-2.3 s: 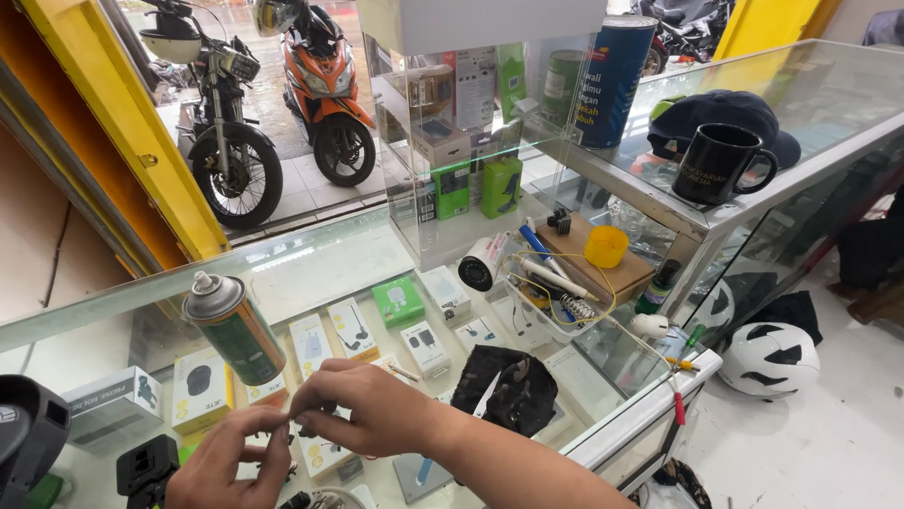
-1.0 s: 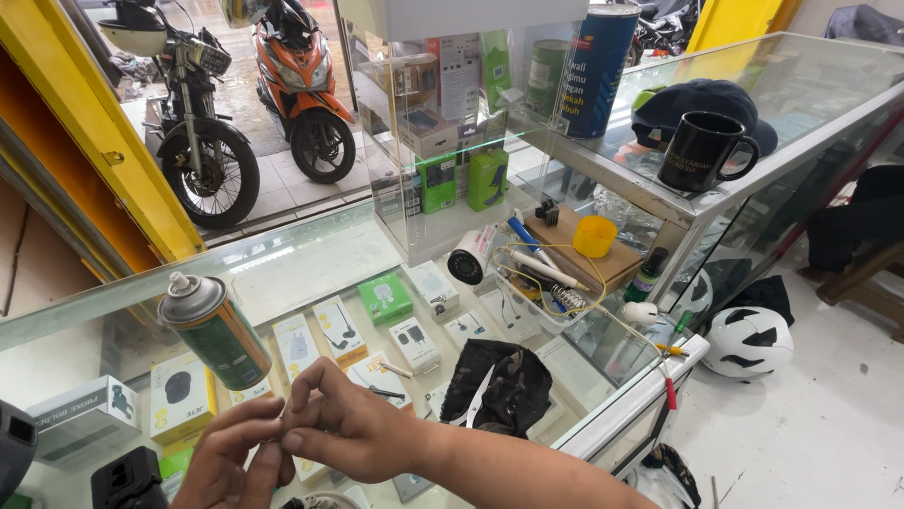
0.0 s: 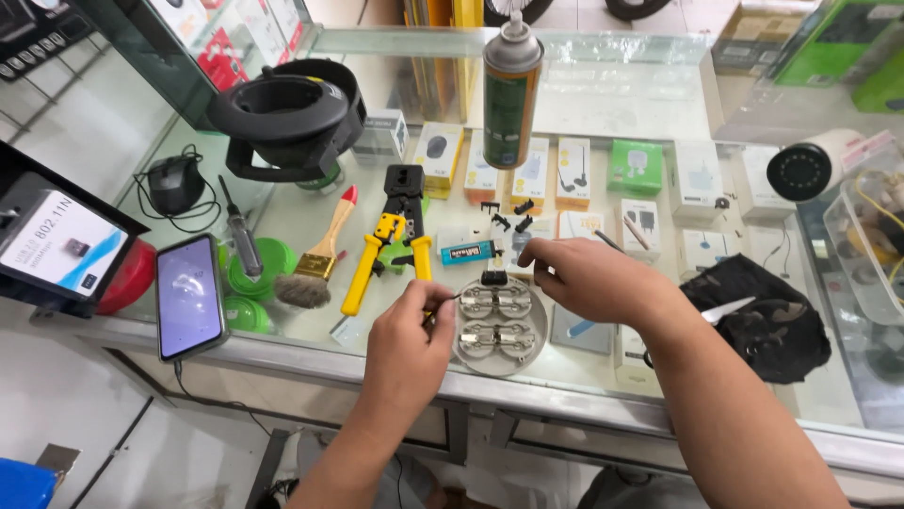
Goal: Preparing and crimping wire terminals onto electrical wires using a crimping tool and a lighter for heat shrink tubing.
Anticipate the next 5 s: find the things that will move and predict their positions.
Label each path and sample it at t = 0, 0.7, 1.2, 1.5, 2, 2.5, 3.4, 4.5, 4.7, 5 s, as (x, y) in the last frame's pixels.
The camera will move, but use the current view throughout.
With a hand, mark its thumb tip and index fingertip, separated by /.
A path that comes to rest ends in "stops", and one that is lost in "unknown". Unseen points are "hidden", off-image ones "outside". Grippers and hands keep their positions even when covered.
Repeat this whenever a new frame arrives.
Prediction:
round white socket plate with metal contacts: (499, 325) (499, 307) (534, 279) (530, 279) (524, 276) (518, 257) (525, 255) (537, 237) stops
short black wire: (444, 303) (435, 353) (501, 234) hidden hidden hidden (484, 252) hidden hidden hidden
left hand: (448, 305)/(449, 300) (452, 348)/(450, 347) (500, 233)/(498, 233) (493, 238)/(492, 242) (481, 238)/(480, 240) (477, 237)/(482, 244) (477, 245)/(481, 251) (480, 249)/(481, 245) (487, 249)/(486, 247) (489, 247)/(490, 245)
right hand: (542, 274)/(529, 269) (497, 275)/(491, 256) (562, 238)/(517, 203) (552, 244)/(509, 214) (541, 245)/(504, 212) (534, 240)/(502, 219) (525, 254)/(496, 214) (520, 237)/(525, 202) stops

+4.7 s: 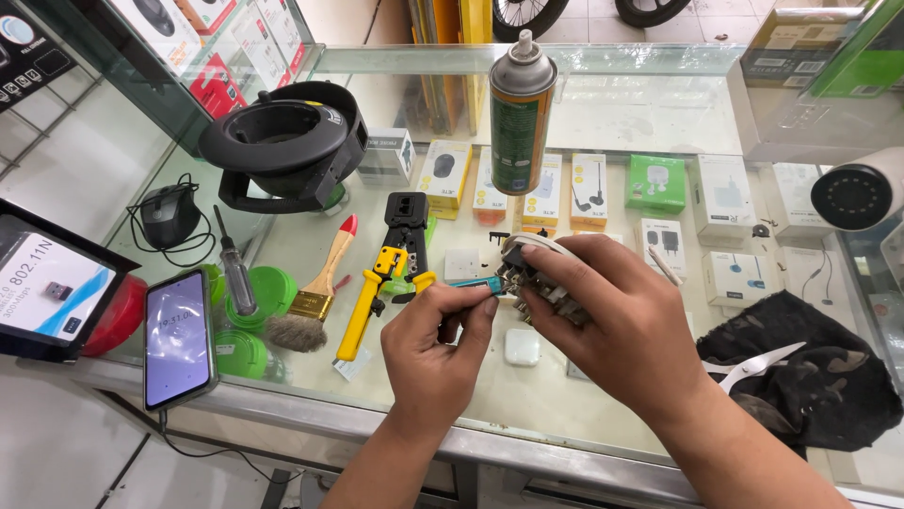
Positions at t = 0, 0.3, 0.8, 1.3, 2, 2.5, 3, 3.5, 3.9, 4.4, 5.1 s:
round white socket plate with metal contacts: (548, 281) (548, 282) (528, 302) (527, 311) (572, 309) (534, 197) (626, 198) (593, 218) (572, 226) (553, 237) (546, 239)
short black wire: hidden hidden hidden hidden (501, 279) (517, 282) (535, 285) (556, 288) (538, 294) (544, 296) (546, 298)
left hand: (489, 301)/(488, 299) (492, 300)/(493, 296) (484, 302)/(482, 297) (486, 304)/(489, 298) (559, 287)/(545, 266) (466, 212)/(480, 214) (486, 266)/(493, 266) (539, 288)/(537, 286) (519, 294)/(517, 298) (525, 296)/(522, 298) (531, 302)/(524, 300)
right hand: (526, 286)/(533, 251) (528, 284)/(528, 256) (516, 306)/(519, 262) (518, 311)/(509, 270) (570, 293)/(565, 197) (555, 266)/(560, 190) (694, 197)/(674, 146) (697, 227)/(606, 164) (595, 246)/(607, 153) (590, 235)/(594, 167) (592, 236)/(586, 168)

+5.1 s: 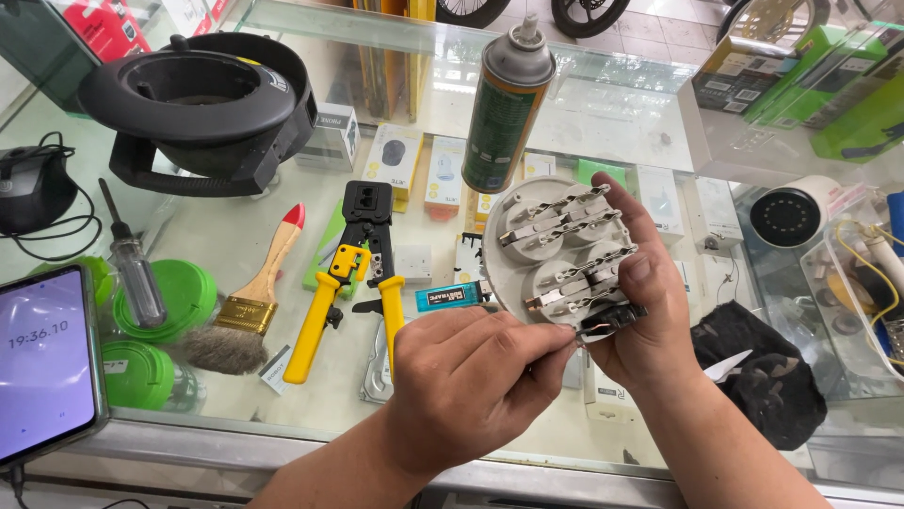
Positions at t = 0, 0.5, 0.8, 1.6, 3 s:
round white socket plate with metal contacts: (559, 256) (558, 257) (566, 248) (606, 225) (634, 187)
short black wire: (586, 332) (582, 328) (567, 321) hidden (475, 357)
left hand: (569, 337)/(561, 335) (565, 332)/(559, 331) (557, 331)/(551, 323) (535, 295)/(534, 297) (540, 409)/(513, 340)
right hand: (639, 262)/(595, 178) (631, 261)/(595, 179) (620, 261)/(616, 180) (618, 291)/(714, 181) (683, 212)/(718, 155)

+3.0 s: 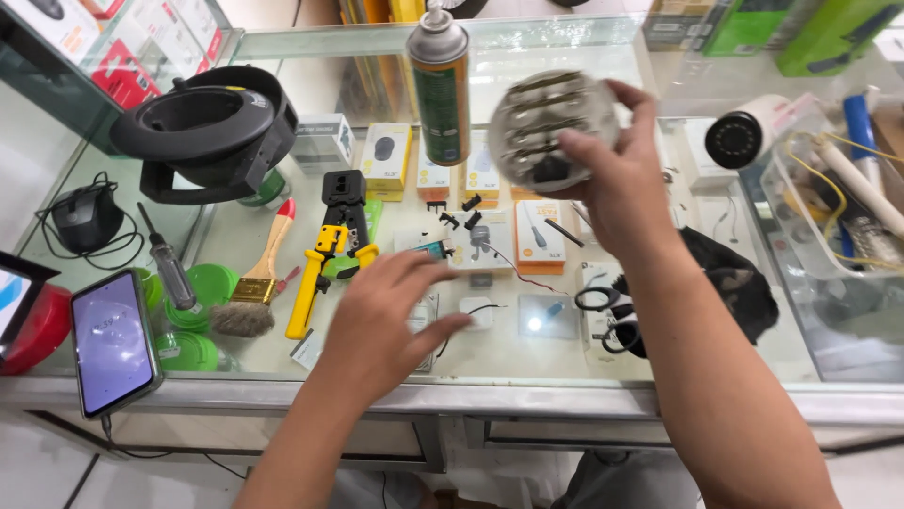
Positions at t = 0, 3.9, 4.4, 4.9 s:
round white socket plate with metal contacts: (552, 131) (461, 288) stops
right hand: (562, 140)/(600, 88) outside/(879, 225) outside outside

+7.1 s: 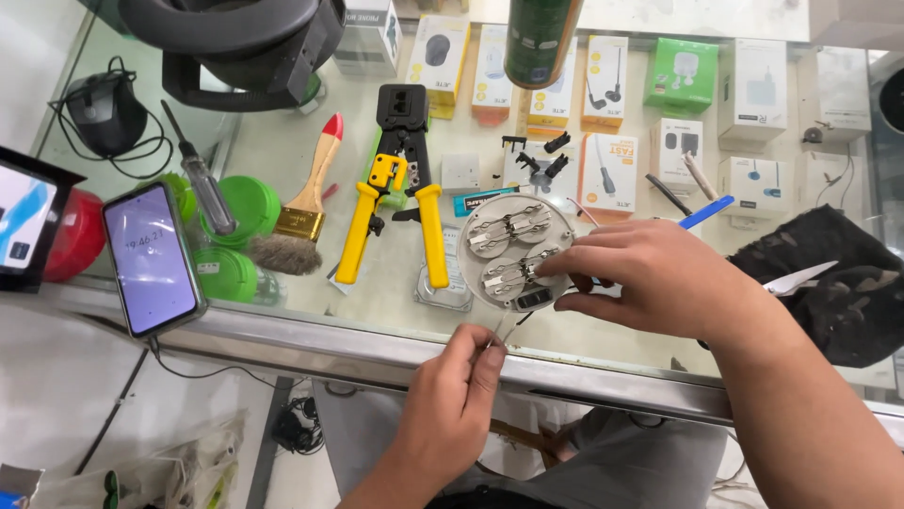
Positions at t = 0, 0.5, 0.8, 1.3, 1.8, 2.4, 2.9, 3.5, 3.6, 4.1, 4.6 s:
round white socket plate with metal contacts: (517, 252) (524, 247) (526, 248) (524, 250) (525, 254) (522, 258) (527, 266) stops
metal tweezers: (494, 336) (469, 331) (472, 326) (471, 325) (467, 325) (468, 323) (472, 322) (473, 324) (473, 323) (482, 311) (465, 314)
left hand: (494, 351)/(497, 357) (475, 345)/(469, 336) (484, 333)/(475, 324) (481, 331)/(470, 321) (481, 327)/(470, 312) (479, 328)/(468, 311) (482, 326)/(472, 316) (482, 330)/(480, 313) (482, 329)/(476, 318) (483, 327)/(480, 305) (474, 324)/(468, 303)
right hand: (558, 307)/(545, 277) (514, 308)/(553, 283) (513, 304)/(560, 288) (502, 309)/(553, 293) (482, 317)/(548, 289) (484, 321)/(481, 274) (491, 311)/(487, 254) (495, 321)/(496, 268) (495, 319)/(494, 267) (494, 320)/(502, 267) (494, 317)/(505, 265)

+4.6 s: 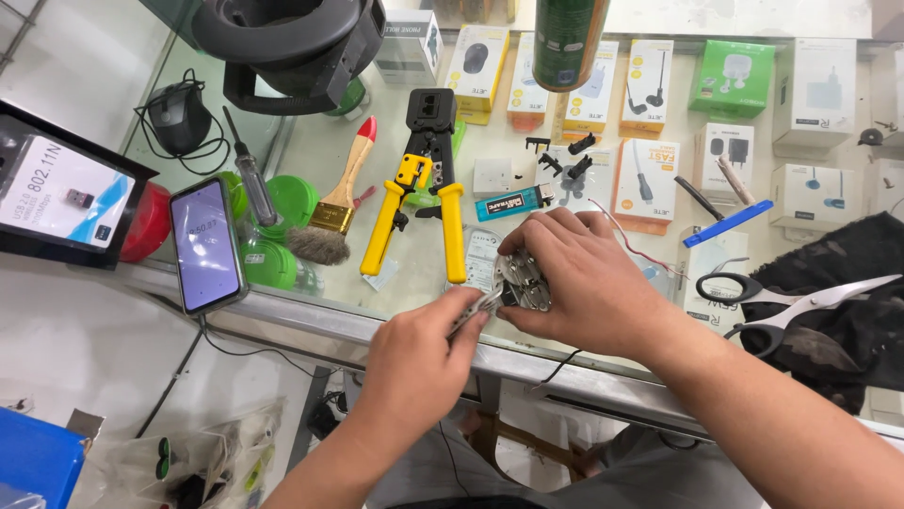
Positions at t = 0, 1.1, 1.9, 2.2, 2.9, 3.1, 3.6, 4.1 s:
round white socket plate with metal contacts: (542, 269) (552, 270) (549, 249) (543, 256) (538, 285) (540, 264) (557, 242) (569, 256)
metal tweezers: (475, 308) (463, 328) (476, 311) (468, 307) (473, 306) (464, 305) (476, 307) (462, 304)
left hand: (481, 318)/(479, 298) (475, 337)/(469, 323) (475, 325)/(477, 295) (473, 320)/(464, 293) (470, 316)/(466, 299) (452, 316)/(451, 304) (473, 315)/(470, 292) (565, 356)/(581, 368)
right hand: (503, 312)/(515, 261) (529, 326)/(523, 263) (564, 301)/(556, 272) (581, 285)/(573, 263) (609, 310)/(588, 282) (582, 306)/(572, 274) (533, 285)/(567, 253) (586, 222)/(574, 220)

